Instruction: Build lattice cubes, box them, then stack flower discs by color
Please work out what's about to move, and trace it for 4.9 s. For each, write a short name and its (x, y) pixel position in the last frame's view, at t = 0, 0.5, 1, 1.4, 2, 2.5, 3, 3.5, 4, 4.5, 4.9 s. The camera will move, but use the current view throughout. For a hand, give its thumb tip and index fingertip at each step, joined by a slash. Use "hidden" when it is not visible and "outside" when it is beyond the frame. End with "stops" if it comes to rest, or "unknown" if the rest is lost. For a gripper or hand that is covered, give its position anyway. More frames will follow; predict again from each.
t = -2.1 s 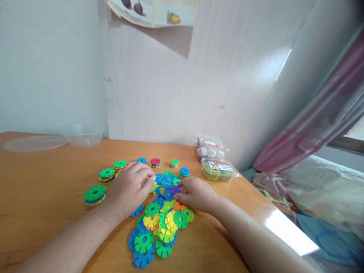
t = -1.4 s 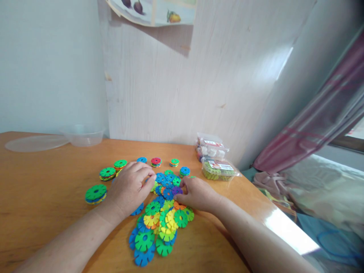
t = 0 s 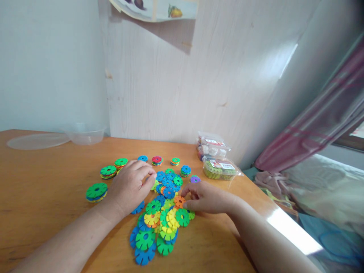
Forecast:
purple flower disc: (195, 180) (195, 180) (195, 180) (195, 180) (195, 180) (195, 180) (195, 180) (195, 180) (195, 180) (188, 189) (187, 189)
orange flower disc: (180, 201) (179, 197) (189, 179) (197, 179) (190, 180) (184, 195) stops
green flower disc: hidden hidden hidden hidden (197, 180) (195, 181) (188, 189) stops
yellow flower disc: hidden hidden hidden hidden hidden hidden (195, 180) (196, 180) (205, 179) hidden hidden
right hand: (187, 207)/(183, 201) (181, 204)/(183, 198) (195, 176)/(198, 183) (203, 174)/(206, 181) (191, 185)/(195, 177) (200, 176)/(200, 178) (196, 183)/(199, 182) (201, 182)/(199, 176) (206, 183)/(209, 179) (188, 190)/(199, 190) (189, 192)/(195, 194)

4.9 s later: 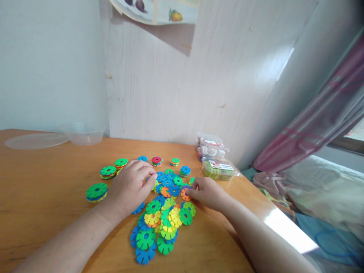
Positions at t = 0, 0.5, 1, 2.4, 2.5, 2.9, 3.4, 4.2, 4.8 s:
purple flower disc: (187, 189) (186, 189) (185, 189) (196, 182) (196, 182) (196, 181) (196, 181) (196, 181) hidden
orange flower disc: (185, 193) (186, 192) (197, 178) hidden hidden hidden hidden hidden hidden
green flower disc: (188, 189) (188, 189) (188, 189) (188, 189) (188, 189) (188, 189) (185, 190) (191, 179) (195, 182)
right hand: (188, 192)/(195, 194) (183, 196)/(194, 196) (201, 175)/(205, 181) (198, 186)/(201, 178) (198, 187)/(202, 180) (196, 184)/(199, 178) (185, 195)/(187, 187) (190, 185)/(193, 178) (196, 188)/(198, 176)

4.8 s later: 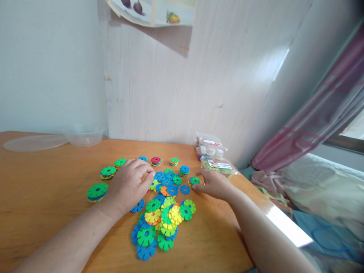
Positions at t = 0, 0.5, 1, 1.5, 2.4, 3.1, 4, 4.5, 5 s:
green flower disc: (185, 212) (186, 212) (189, 193) (195, 180) (194, 180) hidden hidden hidden hidden
lime green flower disc: (190, 206) (190, 206) (190, 206) (190, 206) (192, 210) (196, 178) (192, 183) hidden hidden
blue flower disc: hidden hidden (185, 208) (185, 208) (185, 208) (185, 208) (195, 178) stops
right hand: (195, 186)/(197, 175) (193, 210)/(188, 195) (194, 200)/(190, 190) (198, 185)/(198, 178) (197, 223)/(193, 205) (197, 184)/(199, 175) (198, 188)/(197, 180) (194, 186)/(199, 174) (193, 182)/(198, 178)

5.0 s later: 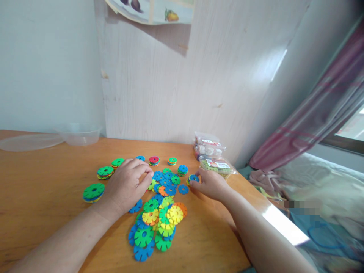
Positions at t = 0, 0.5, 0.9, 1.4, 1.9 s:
yellow flower disc: (175, 214) (175, 214) (175, 213) (197, 174) (194, 178)
right hand: (192, 182)/(197, 178) (189, 202)/(185, 191) (182, 225)/(176, 206) (197, 179)/(197, 175) (193, 184)/(192, 177)

